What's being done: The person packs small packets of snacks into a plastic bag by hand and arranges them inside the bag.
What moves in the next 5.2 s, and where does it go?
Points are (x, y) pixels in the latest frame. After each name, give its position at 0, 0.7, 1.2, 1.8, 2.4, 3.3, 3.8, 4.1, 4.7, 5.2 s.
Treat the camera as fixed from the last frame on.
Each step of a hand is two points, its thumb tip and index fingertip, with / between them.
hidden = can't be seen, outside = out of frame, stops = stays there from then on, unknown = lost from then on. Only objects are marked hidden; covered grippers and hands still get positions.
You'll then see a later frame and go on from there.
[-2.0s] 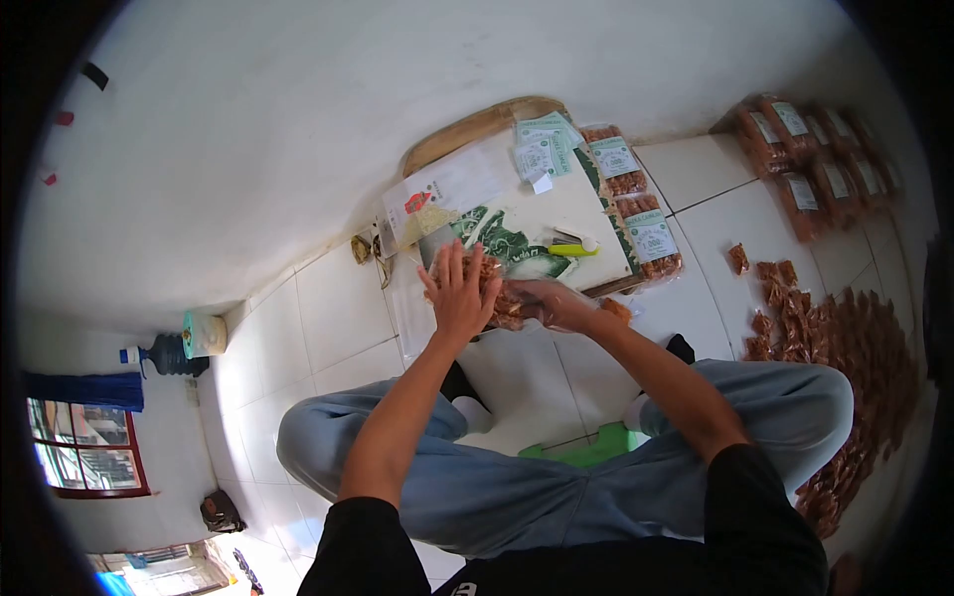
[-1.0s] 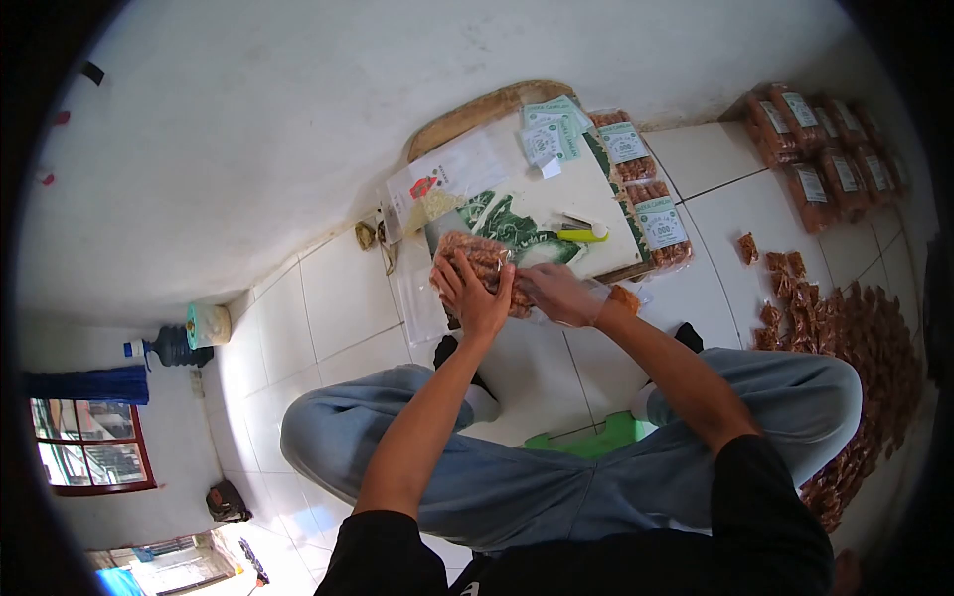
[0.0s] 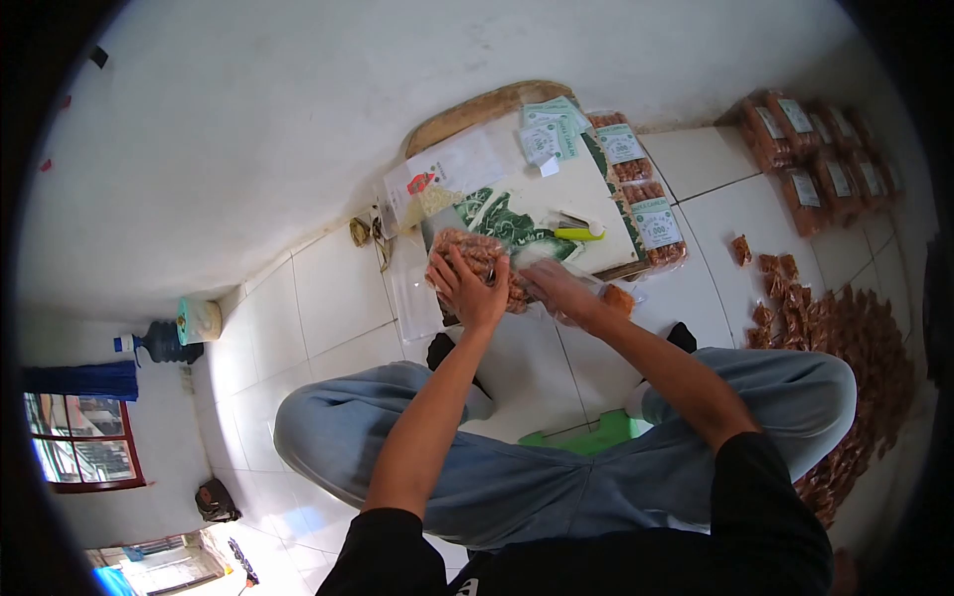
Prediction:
handful of small brown snack packets: (739, 249) (739, 249) (741, 248) (772, 293) (718, 309) (705, 311) (688, 317) (684, 314) (682, 310) (654, 306)
right hand: (529, 295)/(523, 276) (644, 318)/(627, 311) (739, 265)/(742, 236) (769, 303)/(772, 296) (714, 317)/(718, 295) (699, 329)/(716, 284) (697, 325)/(700, 294) (682, 321)/(691, 298) (687, 320)/(687, 298) (669, 314)/(668, 291)

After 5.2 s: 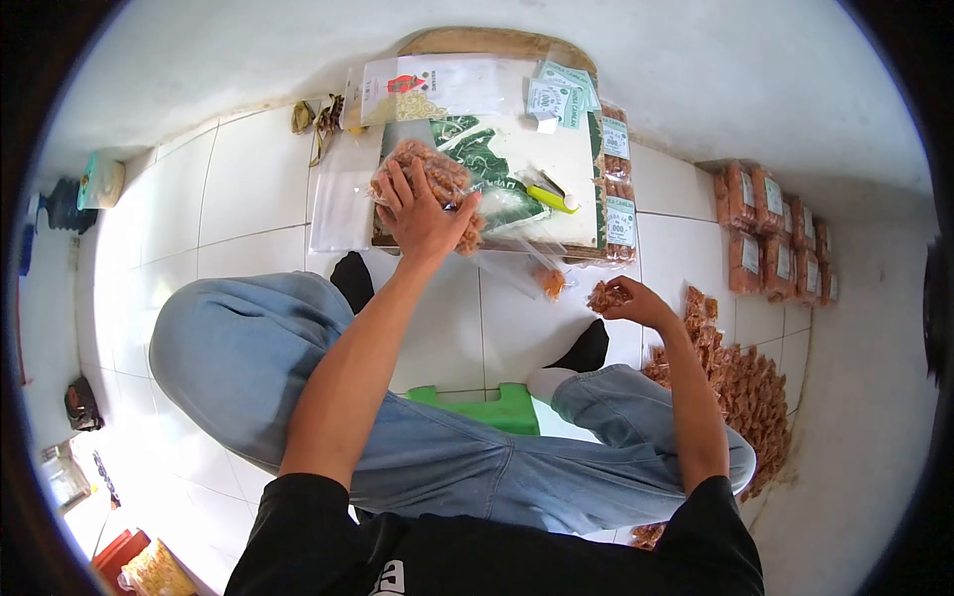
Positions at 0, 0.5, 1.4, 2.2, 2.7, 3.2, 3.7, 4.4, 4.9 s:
handful of small brown snack packets: (605, 297) (566, 287) (549, 253) (533, 253) (513, 231) (519, 234) (529, 233) (532, 226) (521, 221)
right hand: (608, 309)/(611, 287) (570, 314)/(554, 254) (556, 272)/(557, 238) (533, 267)/(542, 248) (511, 246)/(515, 214) (520, 253)/(533, 213) (522, 253)/(541, 212) (519, 237)/(534, 203) (526, 224)/(526, 210)

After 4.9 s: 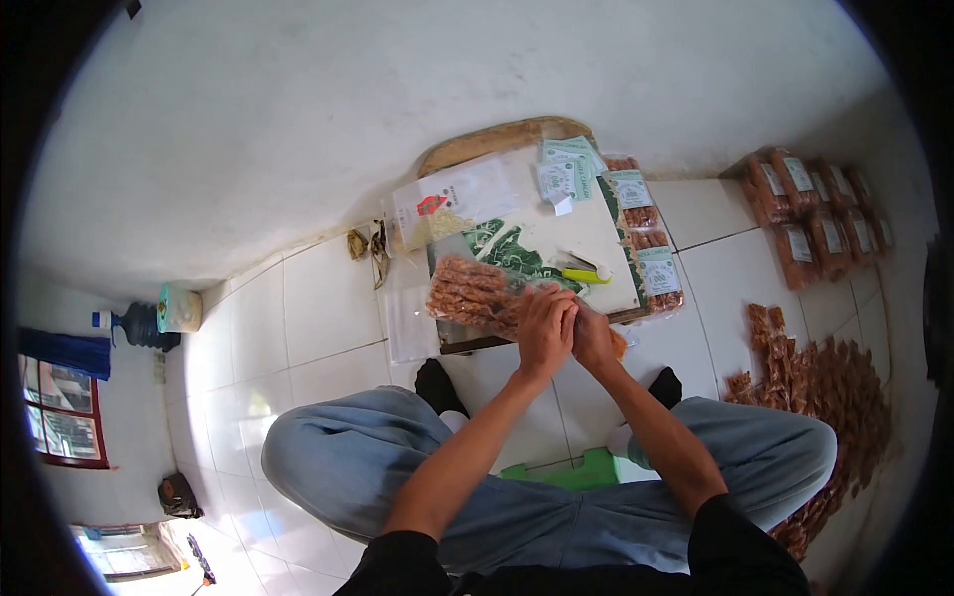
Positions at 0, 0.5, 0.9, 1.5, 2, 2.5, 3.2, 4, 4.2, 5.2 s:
handful of small brown snack packets: (559, 307) (550, 304) (544, 303) (537, 303) (541, 294) hidden hidden hidden hidden hidden
left hand: (574, 307)/(571, 304) (573, 314)/(570, 310) (507, 294)/(498, 276) (503, 296)/(494, 277) (532, 296)/(512, 264) (538, 284)/(540, 276) (557, 287)/(556, 286) (485, 276)/(453, 258) (485, 278)/(452, 259) unknown
right hand: (563, 309)/(561, 295) (559, 308)/(554, 294) (548, 316)/(564, 290) (542, 310)/(561, 299) (550, 305)/(548, 281) (544, 300)/(544, 295) (535, 305)/(540, 298) (533, 296)/(536, 297) (531, 304)/(541, 302) (529, 312)/(526, 303)

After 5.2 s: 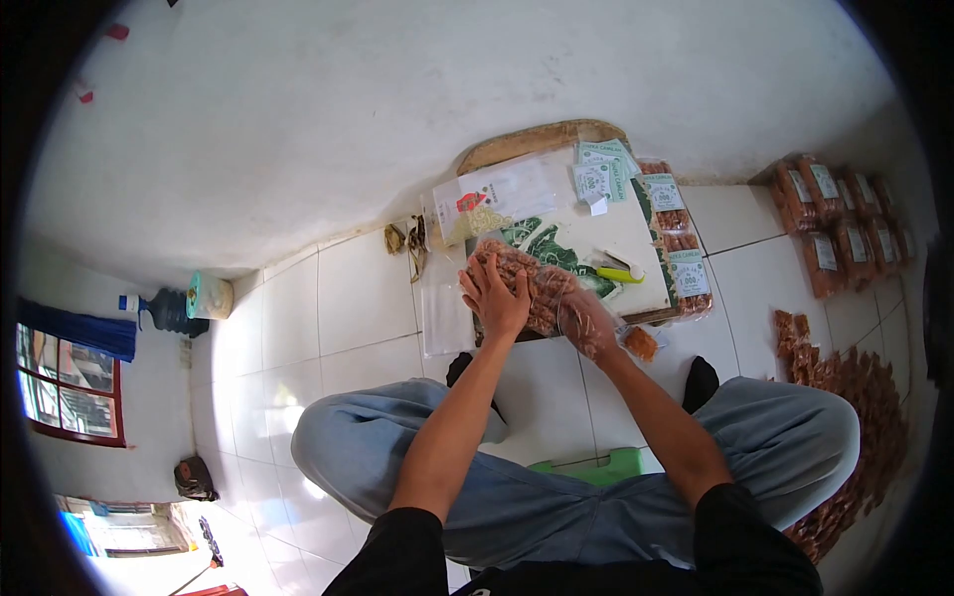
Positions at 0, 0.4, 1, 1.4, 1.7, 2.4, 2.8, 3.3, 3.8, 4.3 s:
right hand: (564, 307)/(562, 298) (567, 316)/(565, 305) (568, 318)/(566, 305) (565, 314)/(563, 298) (566, 309)/(570, 292) (565, 307)/(567, 286) (567, 311)/(566, 298) (568, 316)/(566, 307) (562, 311)/(565, 307) (561, 321)/(568, 319)

